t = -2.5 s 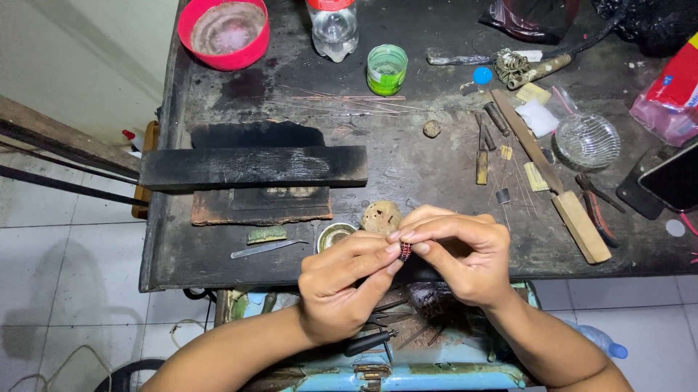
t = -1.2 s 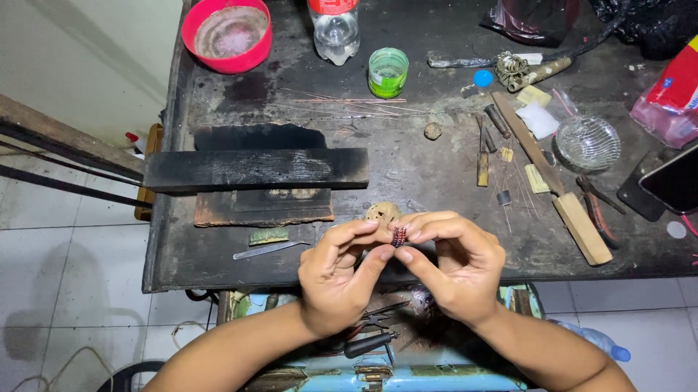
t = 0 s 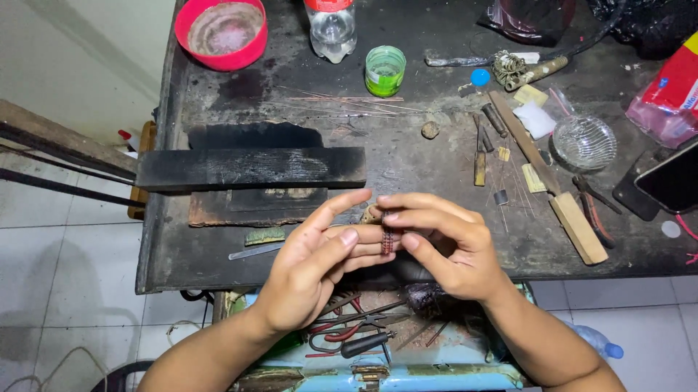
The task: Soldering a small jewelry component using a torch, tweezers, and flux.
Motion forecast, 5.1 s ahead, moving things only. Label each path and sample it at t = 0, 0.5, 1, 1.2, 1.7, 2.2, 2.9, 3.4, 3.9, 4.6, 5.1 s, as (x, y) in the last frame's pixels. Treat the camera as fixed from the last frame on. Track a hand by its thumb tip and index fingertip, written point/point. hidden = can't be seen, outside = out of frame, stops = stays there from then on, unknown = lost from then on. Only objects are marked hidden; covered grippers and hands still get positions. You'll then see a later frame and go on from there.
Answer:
curved beaded copper jewelry piece: (387, 240) (383, 237) (384, 233) (384, 232) (384, 232) (385, 233) (398, 238) (403, 265) (395, 267) (384, 263) (390, 263)
left hand: (354, 235)/(372, 195) (346, 229)/(370, 197) (342, 233)/(370, 198) (342, 233)/(370, 198) (346, 234)/(370, 198) (346, 235)/(372, 200) (369, 253)/(364, 190) (386, 274)/(380, 257) (382, 274)/(374, 258) (386, 265)/(385, 251) (395, 268)/(387, 251)
right hand: (402, 238)/(388, 226) (383, 256)/(384, 216) (381, 254)/(381, 212) (381, 255)/(383, 212) (381, 255)/(383, 213) (382, 255)/(384, 213) (398, 260)/(402, 231) (420, 275)/(401, 250) (412, 267)/(397, 253) (393, 280)/(385, 249) (389, 281)/(385, 246)

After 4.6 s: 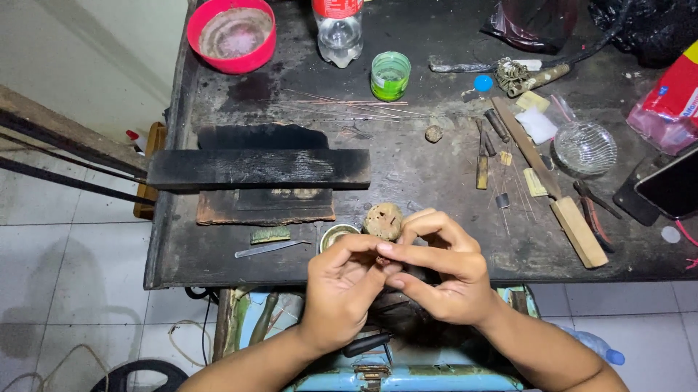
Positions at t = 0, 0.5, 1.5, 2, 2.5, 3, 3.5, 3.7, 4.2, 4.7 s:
curved beaded copper jewelry piece: (386, 261) (392, 262) (385, 248) (385, 256) (393, 246) (404, 236) (406, 220) (410, 218) (408, 223) (420, 215)
left hand: (388, 264)/(387, 250) (397, 267)/(390, 251) (362, 253)/(392, 246) (358, 256)/(396, 256) (358, 263)/(384, 251) (319, 263)/(315, 242) (312, 266)/(302, 237) (312, 261)/(307, 240) (318, 263)/(319, 256) (314, 257)/(318, 257)
right hand: (395, 278)/(388, 248) (391, 279)/(388, 245) (374, 277)/(391, 243) (374, 284)/(405, 219) (390, 268)/(392, 239) (415, 247)/(404, 222) (418, 232)/(414, 206) (419, 230)/(418, 200) (413, 229)/(424, 215) (425, 222)/(438, 215)

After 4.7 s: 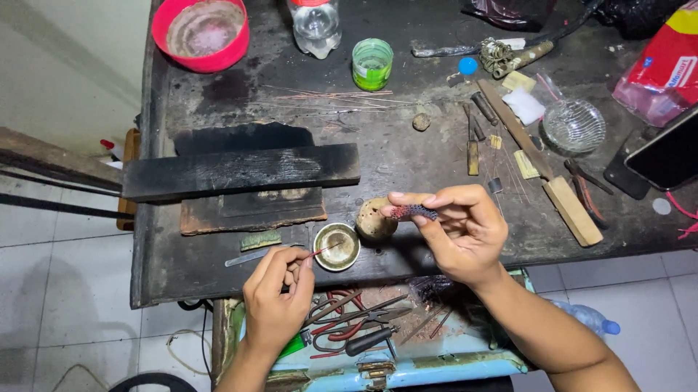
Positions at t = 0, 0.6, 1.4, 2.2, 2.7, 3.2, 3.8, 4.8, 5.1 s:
curved beaded copper jewelry piece: (412, 210) (417, 250) (386, 250) (386, 254) (382, 255) (381, 256) (380, 261) stops
thin red-handled flux applicator: (323, 249) (322, 251) (323, 255) (326, 256) (326, 256) (326, 256) (337, 276) stops
left hand: (306, 261)/(310, 260) (305, 260)/(307, 261) (309, 261)/(309, 263) (311, 263)/(314, 266) (312, 262)/(315, 265) (311, 263)/(315, 264) (320, 283)/(320, 281) (324, 283)/(325, 280) (325, 283)/(327, 279)
right hand: (418, 217)/(432, 209) (418, 254)/(431, 247) (386, 254)/(388, 243) (387, 254)/(388, 239) (384, 255)/(386, 246) (386, 258)/(390, 246) (384, 266)/(392, 252) stops

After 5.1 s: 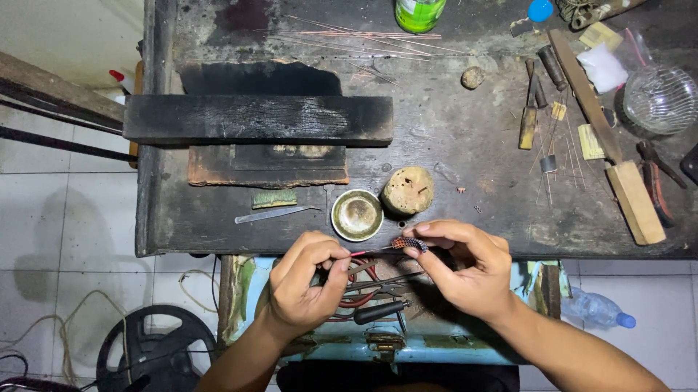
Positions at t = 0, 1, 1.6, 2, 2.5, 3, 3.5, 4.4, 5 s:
thin red-handled flux applicator: (361, 253) (363, 254) (359, 252) (343, 223) (346, 225) (347, 225) (357, 247) stops
left hand: (343, 260)/(345, 254) (339, 260)/(345, 255) (334, 258)/(340, 253) (326, 229)/(327, 233) (330, 231)/(333, 234) (330, 231)/(333, 234) (337, 248)/(340, 251) stops

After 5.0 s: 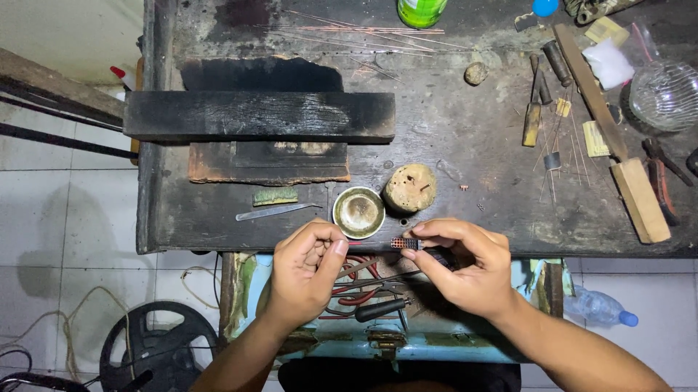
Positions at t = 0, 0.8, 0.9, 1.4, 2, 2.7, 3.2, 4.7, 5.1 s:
curved beaded copper jewelry piece: (406, 243) (407, 236) (409, 235) (411, 234) (412, 234) (407, 238) (408, 238) (406, 235) (435, 238)
thin red-handled flux applicator: (360, 243) (343, 223) (345, 221) (345, 222) (349, 236) (361, 246) (362, 246) (335, 222) (346, 220)
left hand: (342, 243)/(345, 247) (325, 229)/(327, 231) (327, 228)/(328, 230) (329, 227)/(332, 229) (332, 234)/(335, 237) (342, 241)/(347, 247) (343, 240)/(348, 246) (330, 229)/(321, 219) (327, 230)/(316, 214)
right hand: (405, 252)/(420, 233) (407, 240)/(412, 233) (406, 237)/(412, 232) (406, 235)/(415, 228) (406, 235)/(415, 230) (404, 239)/(409, 230) (406, 240)/(409, 229) (410, 248)/(417, 239) (436, 243)/(472, 237)

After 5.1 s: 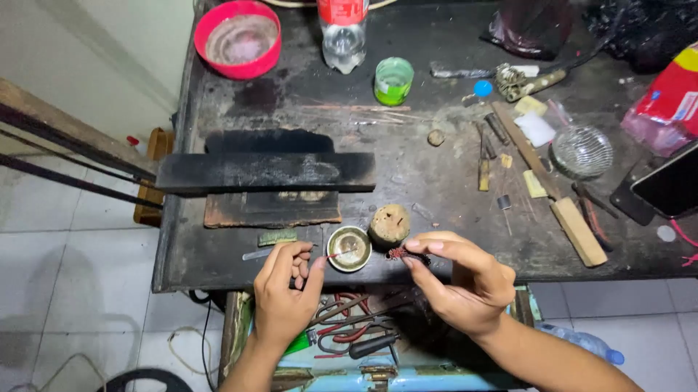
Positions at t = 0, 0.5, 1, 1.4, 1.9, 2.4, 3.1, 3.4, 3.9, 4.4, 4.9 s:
curved beaded copper jewelry piece: (405, 254) (404, 234) (354, 202) (297, 184) (310, 163) (320, 161) (323, 162) (325, 163) (325, 165) (326, 164) (318, 170)
thin red-handled flux applicator: (337, 253) (335, 256) (330, 256) (328, 256) (324, 256) (321, 257) (323, 260) stops
left hand: (321, 261)/(313, 248) (319, 260)/(312, 249) (318, 259)/(312, 249) (311, 261)/(309, 251) (314, 258)/(309, 248) (314, 257)/(309, 249) (314, 257)/(308, 250) (312, 257)/(309, 250) (312, 256)/(307, 250) (311, 258)/(306, 250) (338, 377)/(331, 359)
right hand: (406, 259)/(430, 250) (406, 244)/(441, 229) (357, 209)/(380, 176) (304, 189)/(311, 151) (320, 165)/(322, 131) (332, 164)/(337, 131) (329, 166)/(341, 133) (330, 166)/(342, 133) (333, 165)/(343, 131) (331, 166)/(344, 134) (343, 328)/(348, 325)

